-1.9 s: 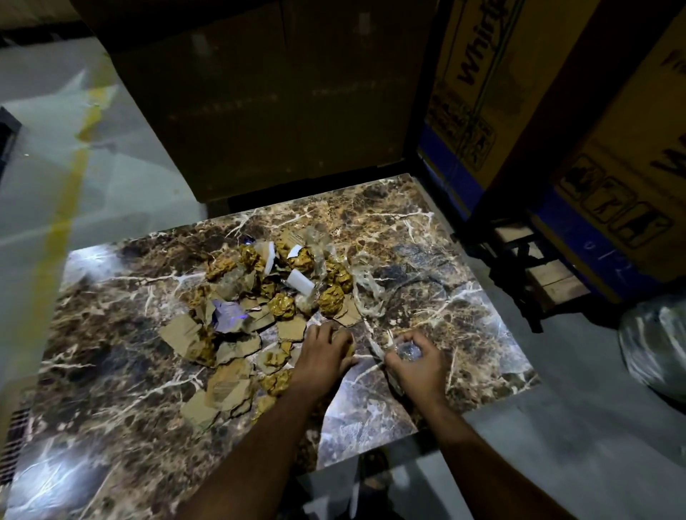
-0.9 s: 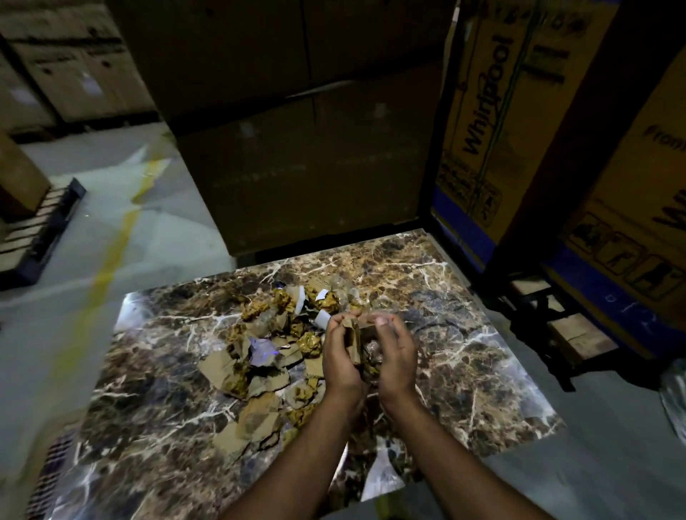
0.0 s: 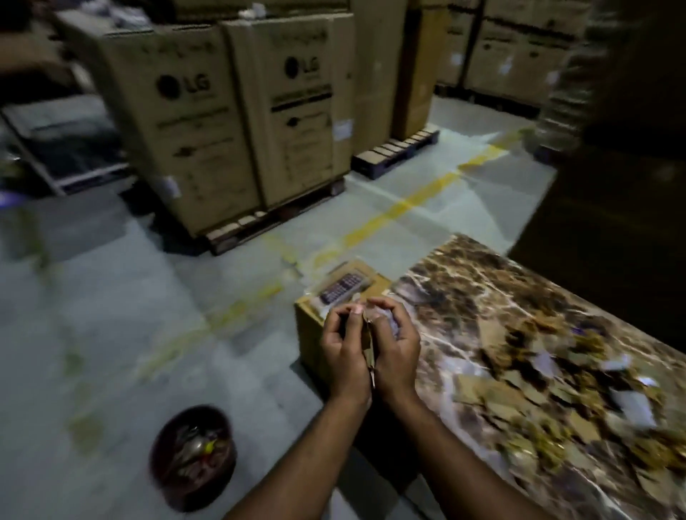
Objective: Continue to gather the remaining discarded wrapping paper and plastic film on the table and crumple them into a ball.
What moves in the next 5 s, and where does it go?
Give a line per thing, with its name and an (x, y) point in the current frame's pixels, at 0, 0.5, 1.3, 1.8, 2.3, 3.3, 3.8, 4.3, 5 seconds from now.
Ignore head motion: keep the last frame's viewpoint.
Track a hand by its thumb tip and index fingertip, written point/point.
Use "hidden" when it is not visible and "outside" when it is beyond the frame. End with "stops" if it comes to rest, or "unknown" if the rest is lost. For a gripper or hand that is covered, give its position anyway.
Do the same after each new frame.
wad of clear plastic film and cardboard scraps: (370, 325) (154, 370) (191, 441) (199, 441) (199, 441) (199, 441) (199, 441) hidden hidden
pile of torn cardboard and wrapping scraps: (560, 397) (560, 397) (560, 397) (560, 397) (560, 397) (560, 397) (560, 397) (560, 397) (565, 381)
left hand: (358, 307)/(362, 312) (77, 357)/(89, 356) (151, 436)/(160, 439) (180, 457)/(167, 446) (181, 457)/(167, 443) (293, 345)/(289, 308) (505, 400)/(500, 362) (535, 342)/(525, 314) (557, 374)/(557, 339)
right hand: (368, 312)/(363, 306) (80, 349)/(84, 353) (159, 422)/(161, 424) (182, 440)/(181, 427) (181, 447)/(183, 434) (302, 349)/(316, 322) (523, 400)/(532, 377) (643, 400)/(664, 391) (597, 377)/(620, 369)

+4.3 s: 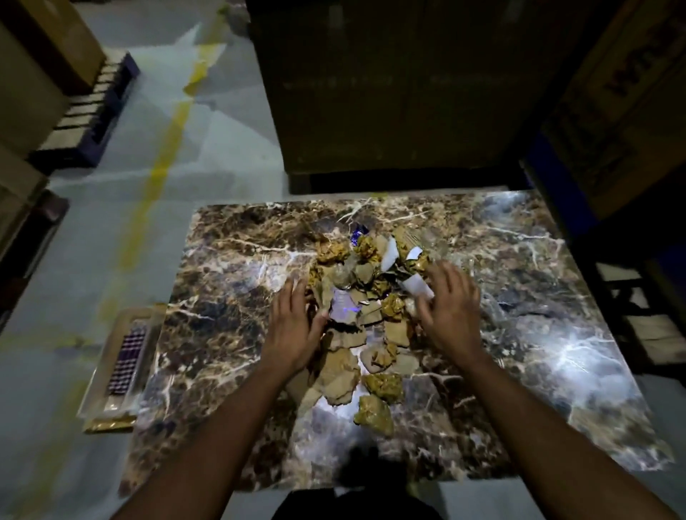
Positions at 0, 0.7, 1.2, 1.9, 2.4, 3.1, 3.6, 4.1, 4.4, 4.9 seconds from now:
bundle of blue wrapper and brown paper scraps: (364, 284) (369, 282) (374, 286) (378, 282) (371, 264) (376, 250) (362, 260) (367, 266) (374, 266) (403, 239)
pile of torn cardboard and wrapping scraps: (362, 322) (369, 313) (372, 314) (375, 329) (374, 353) stops
left hand: (323, 306)/(301, 278) (361, 308)/(342, 274) (363, 306)/(352, 266) (364, 310)/(354, 272) (358, 251)/(363, 227) (359, 231)/(364, 222) (338, 242)/(354, 234) (350, 251)/(371, 236) (330, 242)/(364, 232) (337, 264)/(368, 270)
right hand: (420, 290)/(428, 266) (387, 284)/(397, 260) (384, 288)/(396, 256) (375, 288)/(395, 261) (384, 284)/(381, 251) (374, 242)/(372, 230) (360, 244)/(351, 220) (353, 283)/(349, 248) (362, 268)/(371, 239) (428, 196)/(416, 202)

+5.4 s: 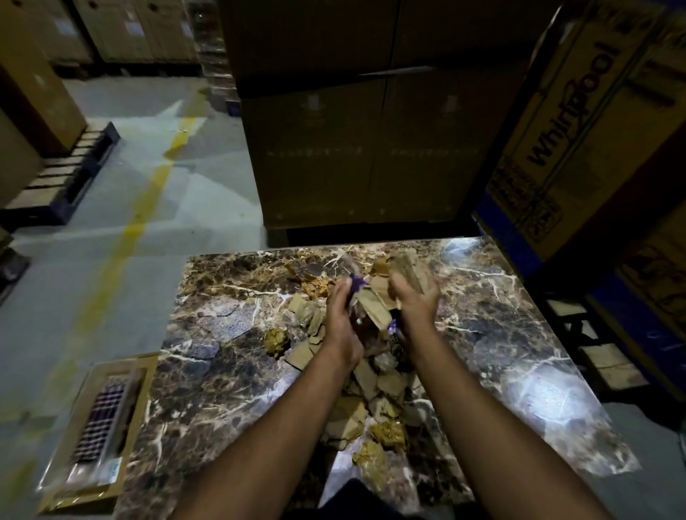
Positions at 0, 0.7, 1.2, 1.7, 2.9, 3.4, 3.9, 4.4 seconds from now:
bundle of blue wrapper and brown paper scraps: (379, 302) (371, 300) (382, 304) (408, 315) (341, 370) outside hidden outside
left hand: (352, 279)/(367, 283) (366, 287)/(353, 280) (365, 294)/(372, 288) (329, 298)/(350, 290) (311, 348)/(300, 339) outside unknown
right hand: (390, 279)/(411, 264) (350, 299)/(379, 267) (371, 321)/(381, 299) (420, 309)/(417, 314) (326, 354)/(324, 340) outside unknown

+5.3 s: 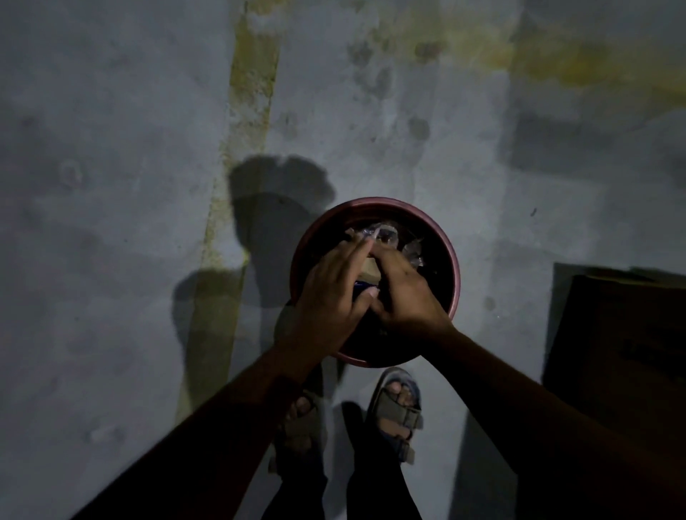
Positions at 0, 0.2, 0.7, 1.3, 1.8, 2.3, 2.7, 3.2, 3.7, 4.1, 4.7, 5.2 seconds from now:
left hand: (371, 286)/(366, 238) (370, 286)/(373, 235) (362, 286)/(356, 241) (363, 271)/(353, 257) (366, 266)/(354, 225) outside/(443, 252) unknown
right hand: (366, 292)/(368, 242) (366, 294)/(373, 238) (389, 277)/(394, 235) (367, 266)/(376, 234) (383, 269)/(385, 236) outside unknown

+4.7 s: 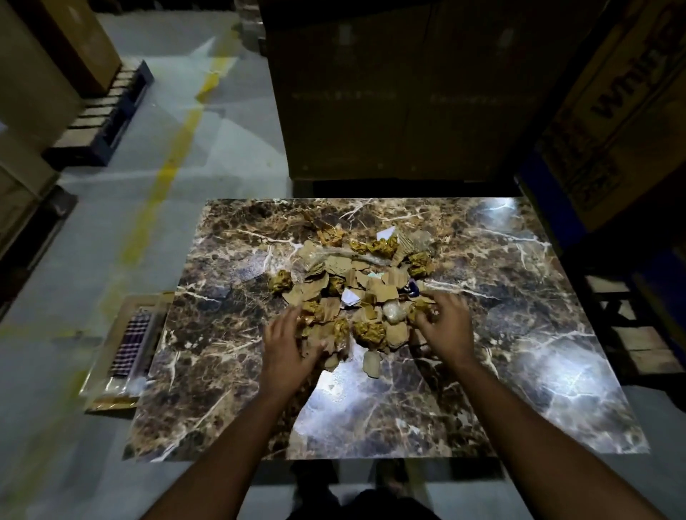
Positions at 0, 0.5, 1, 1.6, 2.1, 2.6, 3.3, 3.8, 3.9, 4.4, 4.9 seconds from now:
clump of crumpled yellow-brown wrapping and film: (364, 326) (354, 316) (362, 306) (363, 293) (374, 285) (378, 265) (373, 266) (245, 340) (183, 393) outside outside
pile of torn cardboard and wrapping scraps: (354, 284) (362, 270) stops
left hand: (322, 339)/(298, 304) (350, 321)/(339, 299) (356, 304)/(353, 294) (349, 300)/(353, 286) (366, 272)/(363, 274) (378, 259)/(365, 261) (372, 262)/(375, 267) (238, 343)/(240, 346) (177, 395)/(171, 400) outside outside
right hand: (417, 311)/(421, 292) (359, 320)/(367, 298) (357, 302)/(361, 291) (348, 295)/(365, 286) (367, 297)/(378, 284) (374, 279)/(385, 255) (376, 273)/(393, 254) (247, 361)/(249, 340) (193, 419)/(179, 398) outside outside

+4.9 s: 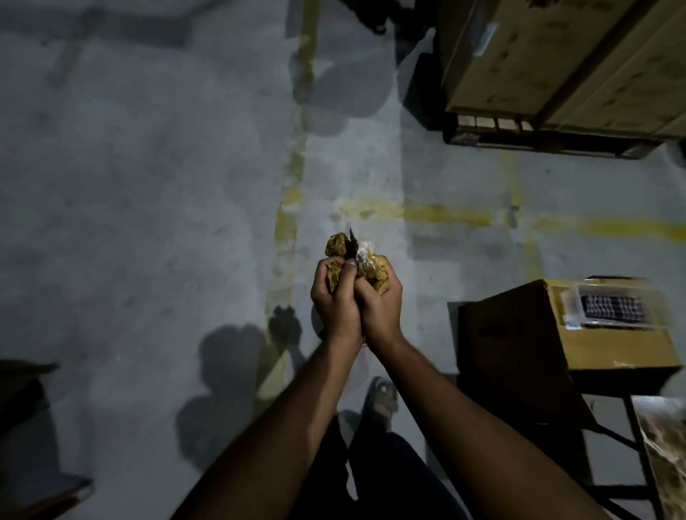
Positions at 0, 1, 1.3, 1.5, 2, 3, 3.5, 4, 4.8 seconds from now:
clump of crumpled yellow-brown wrapping and film: (354, 265) (354, 305) (354, 305) (353, 304) (359, 305) (359, 305) (359, 305) (359, 305) hidden
left hand: (348, 265)/(350, 265) (355, 309)/(348, 301) (358, 319)/(349, 303) (355, 319)/(347, 295) (359, 314)/(355, 293) (358, 309)/(352, 290) (386, 291)/(381, 264) (553, 385)/(560, 330) outside
right hand: (354, 279)/(353, 268) (354, 315)/(357, 305) (357, 323)/(360, 302) (365, 319)/(364, 296) (358, 312)/(361, 294) (359, 308)/(363, 292) (393, 293)/(400, 271) (568, 396)/(607, 368) outside

